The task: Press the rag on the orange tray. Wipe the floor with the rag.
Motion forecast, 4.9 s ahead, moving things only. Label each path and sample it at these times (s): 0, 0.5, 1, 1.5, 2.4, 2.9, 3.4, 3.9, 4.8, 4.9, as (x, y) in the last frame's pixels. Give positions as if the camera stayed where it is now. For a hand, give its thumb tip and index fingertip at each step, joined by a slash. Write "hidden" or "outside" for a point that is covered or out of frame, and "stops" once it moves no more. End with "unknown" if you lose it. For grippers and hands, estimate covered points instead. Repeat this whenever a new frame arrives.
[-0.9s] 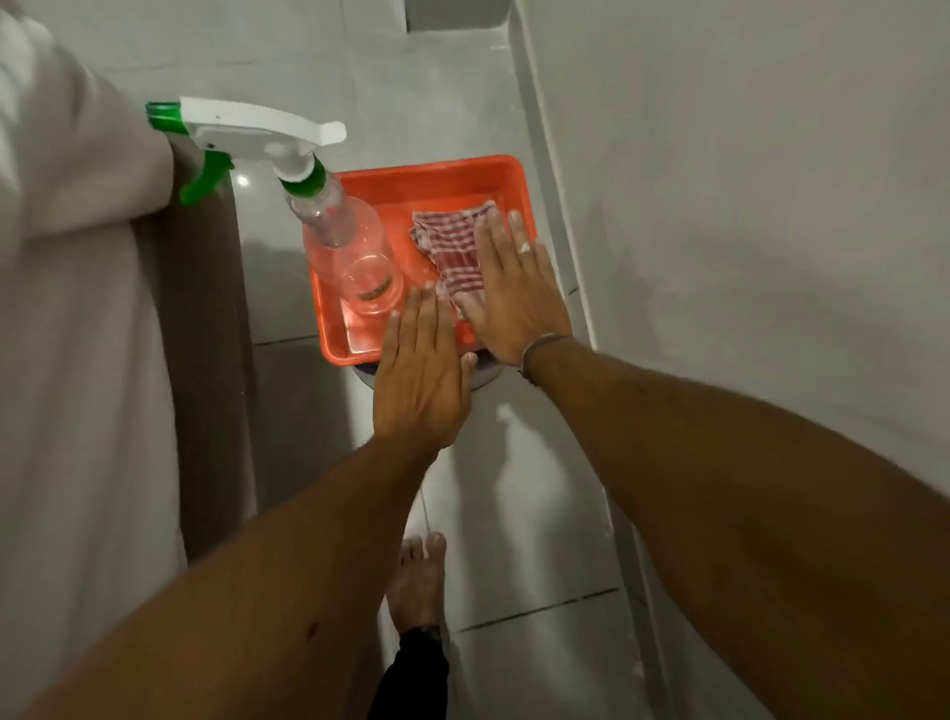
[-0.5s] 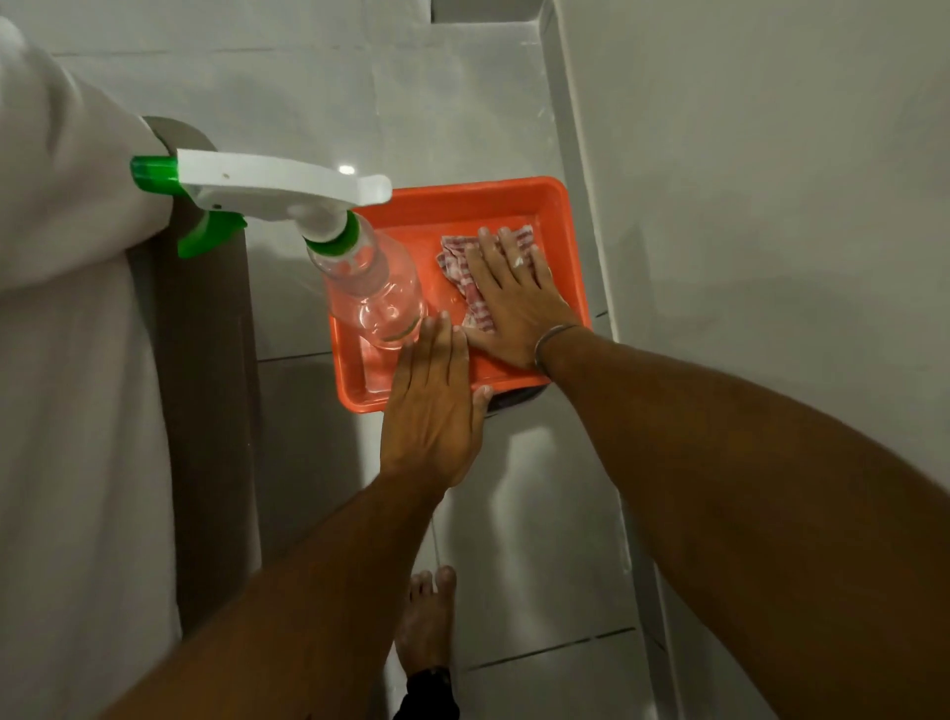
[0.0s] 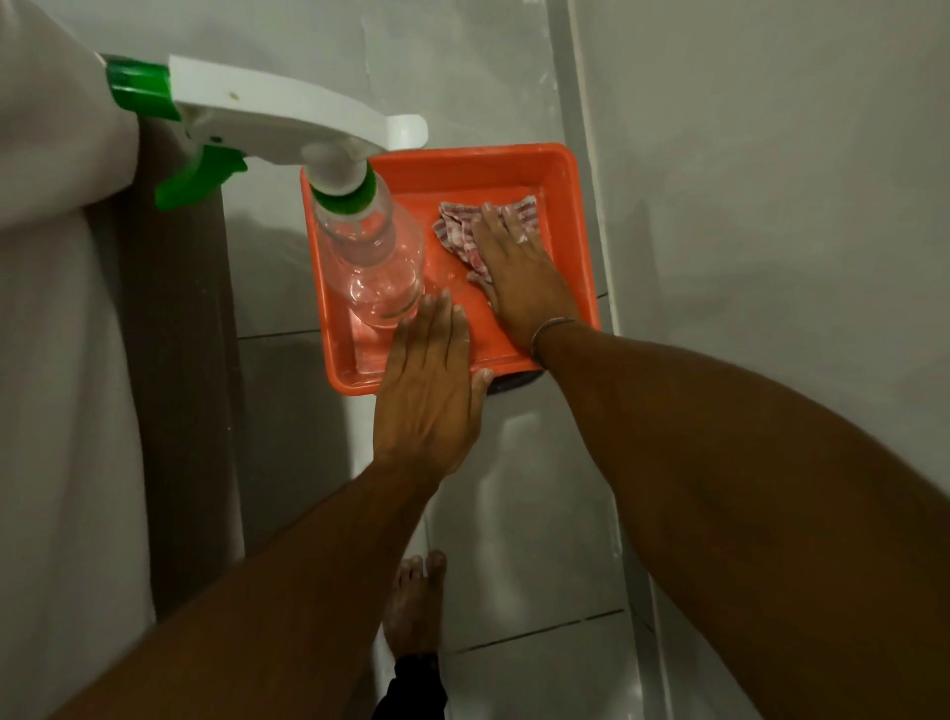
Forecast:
red and white checkered rag: (484, 238) (529, 306) (573, 571) (561, 477) (592, 529) (604, 598) (582, 444) (600, 572) (599, 583) (605, 622)
left hand: (474, 361)/(444, 305) (513, 402)/(478, 338) (550, 581)/(510, 520) (521, 520)/(497, 480) (512, 522)/(497, 482) (514, 523)/(498, 483) stops
right hand: (475, 271)/(481, 215) (534, 338)/(562, 272) (575, 591)/(586, 544) (547, 497)/(563, 462) (578, 552)/(598, 520) (585, 618)/(603, 583) (567, 466)/(588, 436) (583, 591)/(603, 558) (593, 609)/(609, 578) (599, 644)/(613, 609)

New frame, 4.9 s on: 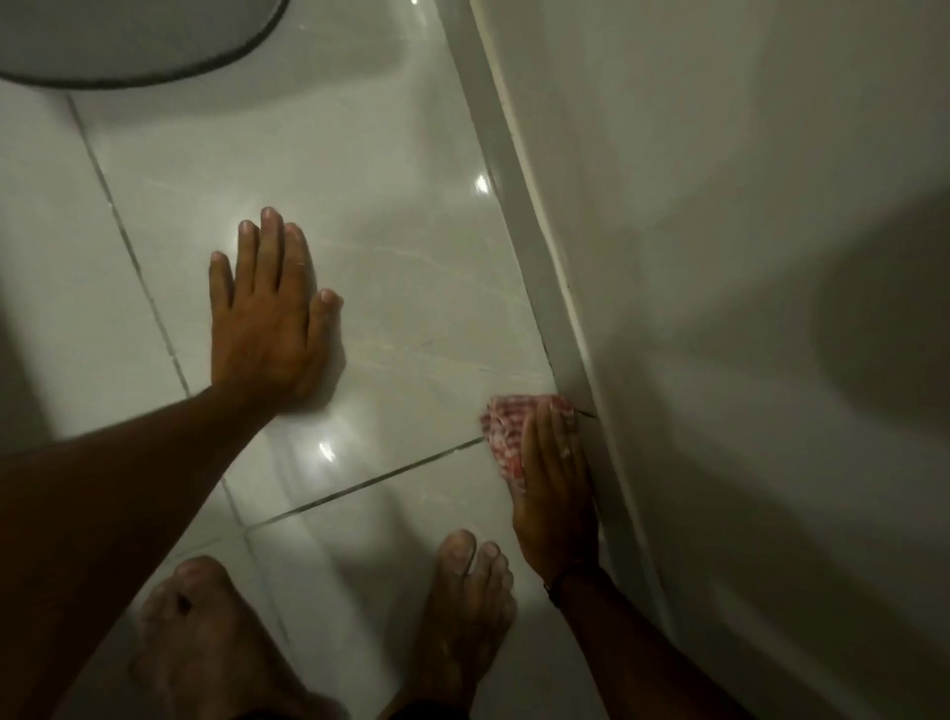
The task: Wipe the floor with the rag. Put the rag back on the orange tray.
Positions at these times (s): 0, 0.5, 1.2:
red and white checkered rag: (525, 432) (539, 408) hidden
left hand: (322, 290)/(284, 231) (56, 309)/(21, 190) outside
right hand: (522, 468)/(536, 414) (540, 431)/(508, 356) unknown

